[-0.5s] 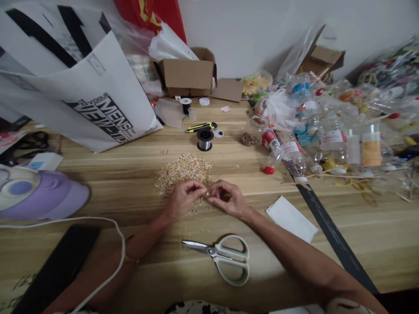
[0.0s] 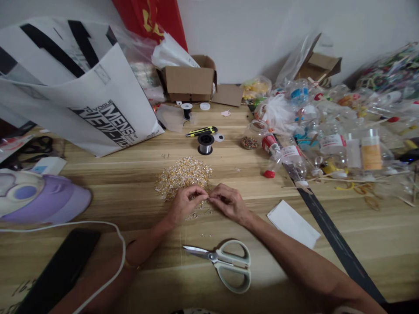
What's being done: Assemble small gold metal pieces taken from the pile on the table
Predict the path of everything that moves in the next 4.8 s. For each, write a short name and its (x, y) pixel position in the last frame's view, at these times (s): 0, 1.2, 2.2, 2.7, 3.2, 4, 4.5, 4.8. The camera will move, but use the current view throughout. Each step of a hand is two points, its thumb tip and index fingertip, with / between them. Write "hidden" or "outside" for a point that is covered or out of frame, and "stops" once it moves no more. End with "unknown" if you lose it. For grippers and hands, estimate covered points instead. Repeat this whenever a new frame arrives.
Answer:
thin line with small gold pieces: (209, 197) (211, 195) (216, 187) stops
left hand: (207, 196)/(206, 199) (206, 195)/(206, 197) (197, 199)/(197, 203) (194, 205)/(193, 211) (194, 203)/(193, 208) (194, 199)/(191, 205) (193, 199)/(192, 205) (197, 196)/(197, 200)
right hand: (210, 200)/(210, 201) (213, 197)/(212, 199) (217, 190)/(217, 192) stops

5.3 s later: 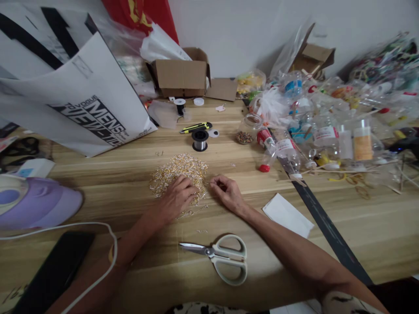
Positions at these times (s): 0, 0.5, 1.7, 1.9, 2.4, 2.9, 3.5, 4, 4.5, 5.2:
left hand: (196, 195)/(198, 195) (192, 192)/(198, 194) (192, 189)/(196, 188) (192, 190)/(195, 190) (194, 191)/(194, 192) (199, 194)/(199, 195) (198, 193)/(200, 195) (204, 198)/(203, 201) (199, 193)/(201, 196) (196, 192)/(199, 192)

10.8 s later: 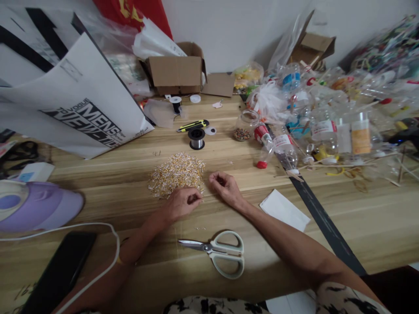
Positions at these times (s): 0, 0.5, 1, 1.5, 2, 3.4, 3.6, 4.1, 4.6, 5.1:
left hand: (198, 200)/(200, 202) (197, 200)/(203, 199) (197, 201)/(202, 202) (199, 201)/(199, 206) (200, 200)/(202, 203) (194, 202)/(198, 202) (192, 203)/(193, 204) (193, 204)/(193, 208) (194, 209)/(192, 215) (189, 211)/(189, 215)

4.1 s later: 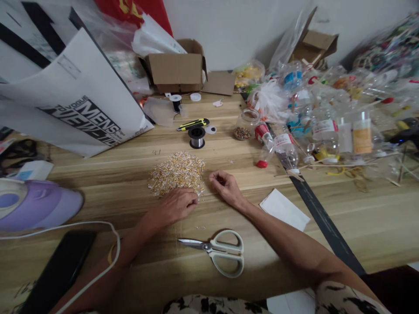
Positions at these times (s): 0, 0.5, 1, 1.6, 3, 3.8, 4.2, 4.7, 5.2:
left hand: (193, 203)/(193, 207) (194, 208)/(192, 214) (189, 210)/(189, 215) (180, 215)/(179, 221) (172, 206)/(173, 210) (176, 216)/(175, 221) (170, 217)/(170, 222) (171, 213)/(170, 219) (199, 202)/(197, 205)

